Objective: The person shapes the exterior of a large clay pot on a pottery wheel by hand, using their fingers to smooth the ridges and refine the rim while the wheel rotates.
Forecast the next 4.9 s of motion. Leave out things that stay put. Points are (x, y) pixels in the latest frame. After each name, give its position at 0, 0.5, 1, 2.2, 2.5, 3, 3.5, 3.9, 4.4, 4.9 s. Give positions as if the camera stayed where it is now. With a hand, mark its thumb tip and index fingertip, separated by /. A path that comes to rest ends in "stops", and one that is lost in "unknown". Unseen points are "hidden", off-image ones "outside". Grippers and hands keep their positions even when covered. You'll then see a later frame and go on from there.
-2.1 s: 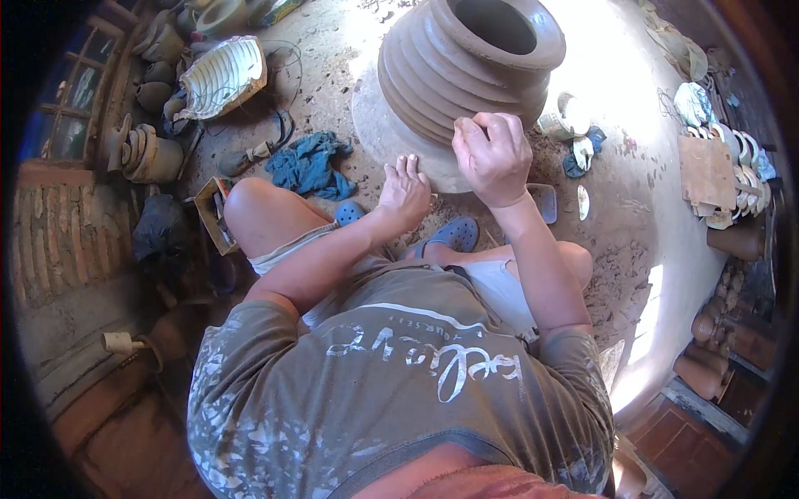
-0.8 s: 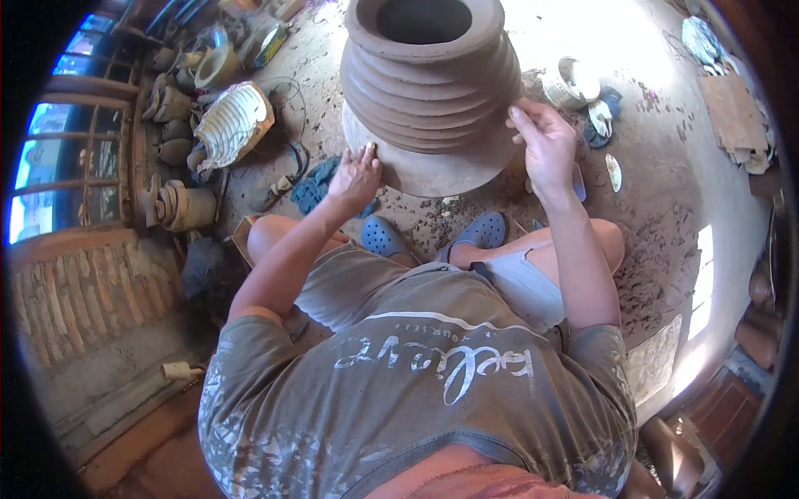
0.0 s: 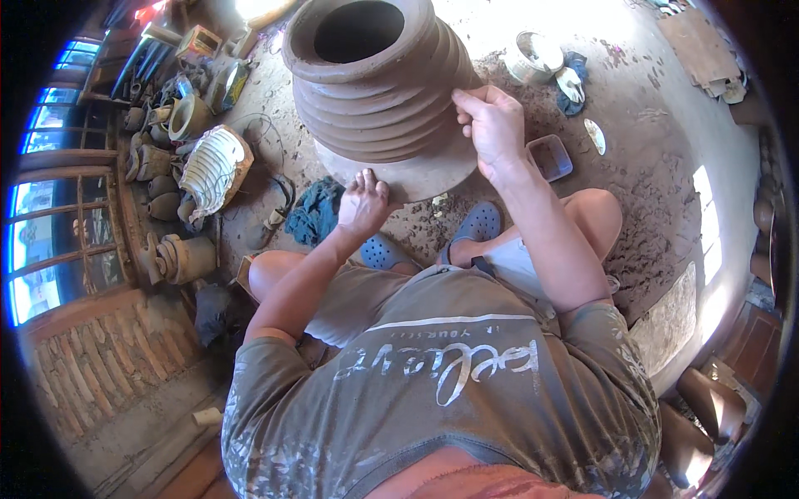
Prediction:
round pottery wheel: (406, 168) (426, 156) (426, 156) (404, 170) (404, 174) (414, 170) (406, 165) stops
small thin scraping tool: hidden (396, 184) (420, 207) (428, 138) (422, 144) hidden hidden hidden (421, 206) (450, 203)
left hand: (399, 209)/(379, 190) (399, 198)/(380, 185) (412, 194)/(427, 226) (399, 203)/(354, 176) (372, 200)/(339, 175) (363, 197)/(335, 159) (432, 199)/(393, 184) (405, 197)/(403, 175) (409, 188)/(425, 229) (420, 184)/(399, 183)
right hand: (454, 92)/(458, 100) (401, 186)/(410, 181) (426, 225)/(422, 213) (431, 139)/(440, 136) (423, 146)/(449, 148) (492, 91)/(496, 82) (445, 149)/(463, 101) (399, 202)/(390, 185) (434, 223)/(429, 213) (454, 204)/(454, 198)

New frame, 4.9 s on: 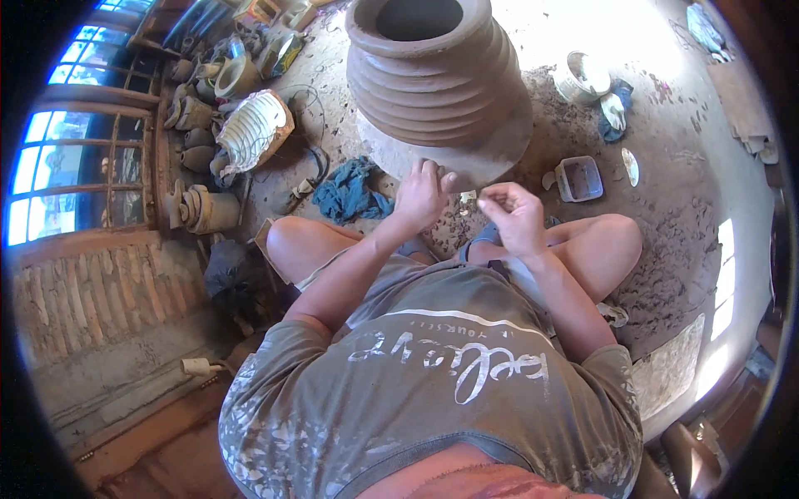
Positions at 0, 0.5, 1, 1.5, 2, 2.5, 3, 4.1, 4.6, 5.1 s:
round pottery wheel: (447, 155) (452, 157) (434, 152) (437, 161) (451, 161) (448, 160) (422, 159) (447, 160) stops
small thin scraping tool: (478, 198) (492, 154) hidden hidden hidden hidden hidden hidden hidden (460, 193)
left hand: (452, 176)/(432, 172) (449, 193)/(423, 168) (459, 193)/(429, 166) (408, 185)/(390, 161) (392, 181)/(379, 151) (437, 195)/(420, 175) (486, 206)/(482, 186) (393, 184)/(385, 159) (429, 194)/(413, 175) (466, 199)/(461, 210)
right hand: (482, 199)/(483, 194) (493, 156)/(496, 151) (450, 143)/(445, 134) (452, 142)/(443, 132) (520, 116)/(518, 110) (516, 90)/(519, 97) (442, 146)/(446, 153) (513, 83)/(513, 87) (499, 106)/(503, 117) (465, 195)/(468, 187)

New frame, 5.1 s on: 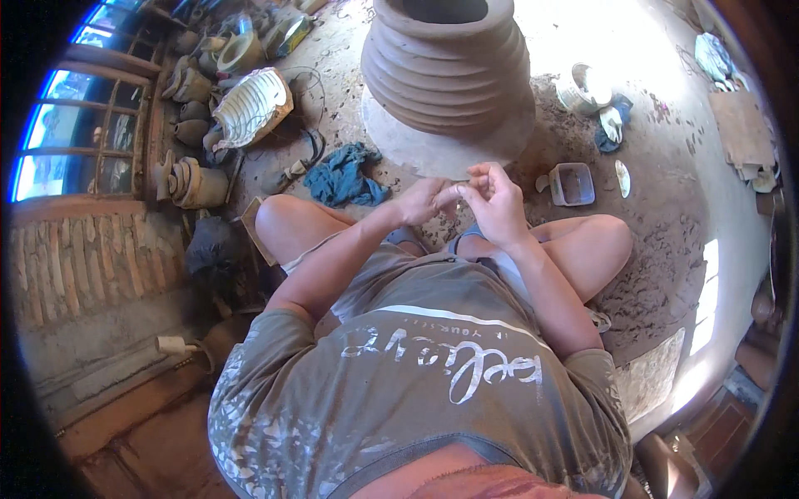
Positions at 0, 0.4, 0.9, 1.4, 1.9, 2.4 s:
small thin scraping tool: (459, 182) (460, 199) (485, 173) (458, 99) (462, 98) hidden
left hand: (463, 189)/(456, 201) (461, 182)/(464, 218) (429, 164)/(411, 155) (446, 178)/(436, 162) (414, 174)/(413, 161) (413, 172)/(408, 157)
right hand: (464, 184)/(468, 177) (467, 206)/(465, 196) (499, 166)/(501, 157) (464, 107)/(463, 101) (475, 102)/(469, 97) (444, 94)/(444, 88)

